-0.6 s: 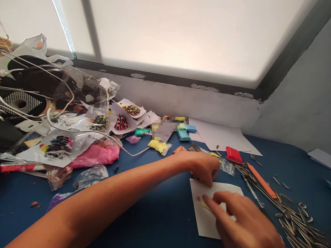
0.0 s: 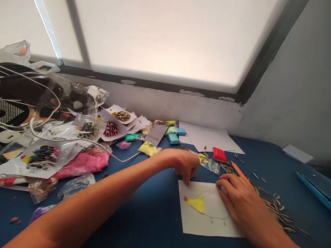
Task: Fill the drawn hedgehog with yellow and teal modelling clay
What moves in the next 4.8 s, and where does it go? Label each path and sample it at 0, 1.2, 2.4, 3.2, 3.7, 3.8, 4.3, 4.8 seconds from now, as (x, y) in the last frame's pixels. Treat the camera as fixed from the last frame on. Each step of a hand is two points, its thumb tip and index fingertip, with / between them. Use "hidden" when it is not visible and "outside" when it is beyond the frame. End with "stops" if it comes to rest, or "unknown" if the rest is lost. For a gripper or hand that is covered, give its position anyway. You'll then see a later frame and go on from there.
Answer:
left hand: (185, 185)/(186, 179) (187, 158)/(189, 150) (188, 172)/(190, 175) (190, 172)/(193, 175) (190, 173)/(193, 175) (190, 173)/(193, 176) (192, 177)/(192, 178) (191, 177)/(192, 177)
right hand: (222, 187)/(216, 187) (222, 186)/(223, 190) (222, 186)/(212, 178) (205, 204)/(191, 190) (204, 206)/(190, 193) stops

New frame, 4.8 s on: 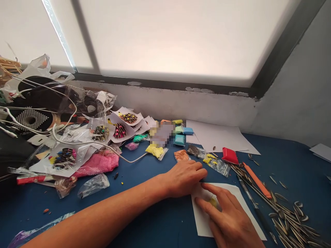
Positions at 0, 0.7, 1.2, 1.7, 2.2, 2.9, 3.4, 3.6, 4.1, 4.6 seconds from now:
clear bag of orange clay: (182, 156) (182, 156) (187, 164) (183, 158) (173, 149) stops
clear bag of dark brown clay: (195, 151) (195, 151) (195, 151) (195, 151) (201, 153) (210, 159) (220, 171) (224, 173) (228, 178) (228, 179)
left hand: (198, 179)/(199, 180) (198, 175)/(202, 179) (180, 159)/(188, 156) (176, 154)/(178, 156) (188, 159)/(201, 155) (206, 148)/(210, 153) (226, 178)/(220, 171) (222, 178)/(223, 176) (229, 181)/(238, 183) (238, 177)/(228, 171)
right hand: (214, 212)/(196, 198) (228, 193)/(218, 179) (229, 191)/(218, 182) (228, 189)/(221, 185) (232, 190)/(220, 184) (235, 187)/(229, 174) (236, 184)/(231, 198) (238, 183)/(233, 198) (235, 184)/(233, 193) (239, 188)/(236, 185)

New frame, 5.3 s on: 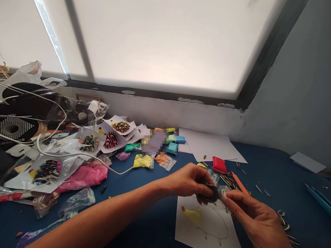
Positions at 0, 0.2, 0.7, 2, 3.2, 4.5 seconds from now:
clear bag of dark brown clay: (212, 194) (213, 194) (213, 197) hidden (174, 158) (174, 158)
left hand: (217, 196)/(214, 191) (220, 196)/(216, 196) (229, 198)/(215, 197) (194, 157)/(199, 159) (216, 183)/(213, 177) (221, 179)/(212, 190)
right hand: (219, 198)/(220, 197) (219, 201)/(217, 197) (218, 204)/(215, 200) (225, 195)/(224, 194) (226, 189)/(227, 188) (224, 195)/(231, 209)

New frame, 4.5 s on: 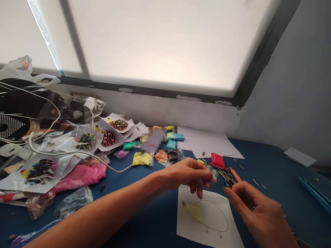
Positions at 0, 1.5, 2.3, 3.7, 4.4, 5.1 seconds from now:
left hand: (221, 173)/(212, 184) (190, 190)/(195, 188) (190, 191)/(195, 189) (190, 191)/(195, 188) (191, 173)/(194, 174) (194, 177)/(189, 178)
right hand: (224, 189)/(231, 202) (201, 211)/(196, 209) (197, 211)/(192, 207) (204, 219)/(196, 210) (227, 190)/(218, 184) (231, 191)/(237, 203)

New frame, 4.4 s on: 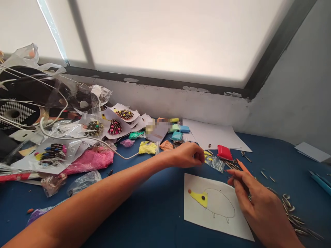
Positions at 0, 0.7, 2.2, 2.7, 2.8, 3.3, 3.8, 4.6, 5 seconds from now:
white paper with hedgehog drawing: (214, 204) (214, 204) (208, 203) stops
clear bag of orange clay: (167, 145) (167, 145) (167, 145) (167, 145) (167, 145) (167, 145) (167, 145) (167, 145) (174, 146)
clear bag of dark brown clay: (177, 144) (177, 144) (177, 144) (183, 144) (184, 144) (193, 139) (225, 169) (189, 142) (192, 146)
left hand: (198, 163)/(200, 164) (201, 167)/(195, 168) (189, 175)/(193, 178) (185, 149)/(190, 149) (178, 150)/(183, 145) (190, 139)/(194, 140) (228, 170)/(221, 169) (188, 139)/(186, 144) (170, 145)/(172, 145)
right hand: (236, 180)/(227, 174) (240, 181)/(245, 193) (227, 187)/(230, 197) (233, 189)/(225, 184) (230, 189)/(223, 184) (227, 187)/(222, 182) (233, 178)/(235, 195) (233, 176)/(232, 187) (229, 180)/(229, 187)

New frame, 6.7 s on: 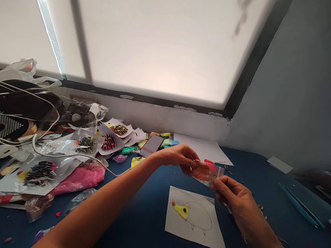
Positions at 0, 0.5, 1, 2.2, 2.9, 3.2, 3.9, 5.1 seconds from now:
clear bag of orange clay: (204, 172) (214, 173) (210, 180) (168, 166) stops
teal clay packet: (167, 143) (167, 143) (167, 143) hidden (171, 150) (173, 150) (207, 171) (203, 172)
left hand: (204, 170)/(201, 169) (204, 159)/(202, 157) (223, 180)/(210, 180) (165, 158)/(168, 158) (169, 155)/(168, 152) (170, 158)/(171, 148) (211, 174)/(211, 171) (212, 179)/(208, 170)
right hand: (214, 179)/(213, 191) (217, 176)/(217, 188) (215, 178)/(215, 191) (215, 177)/(212, 177) (213, 178)/(210, 180) (212, 178)/(210, 181) (212, 178)/(208, 187) (211, 182)/(210, 189)

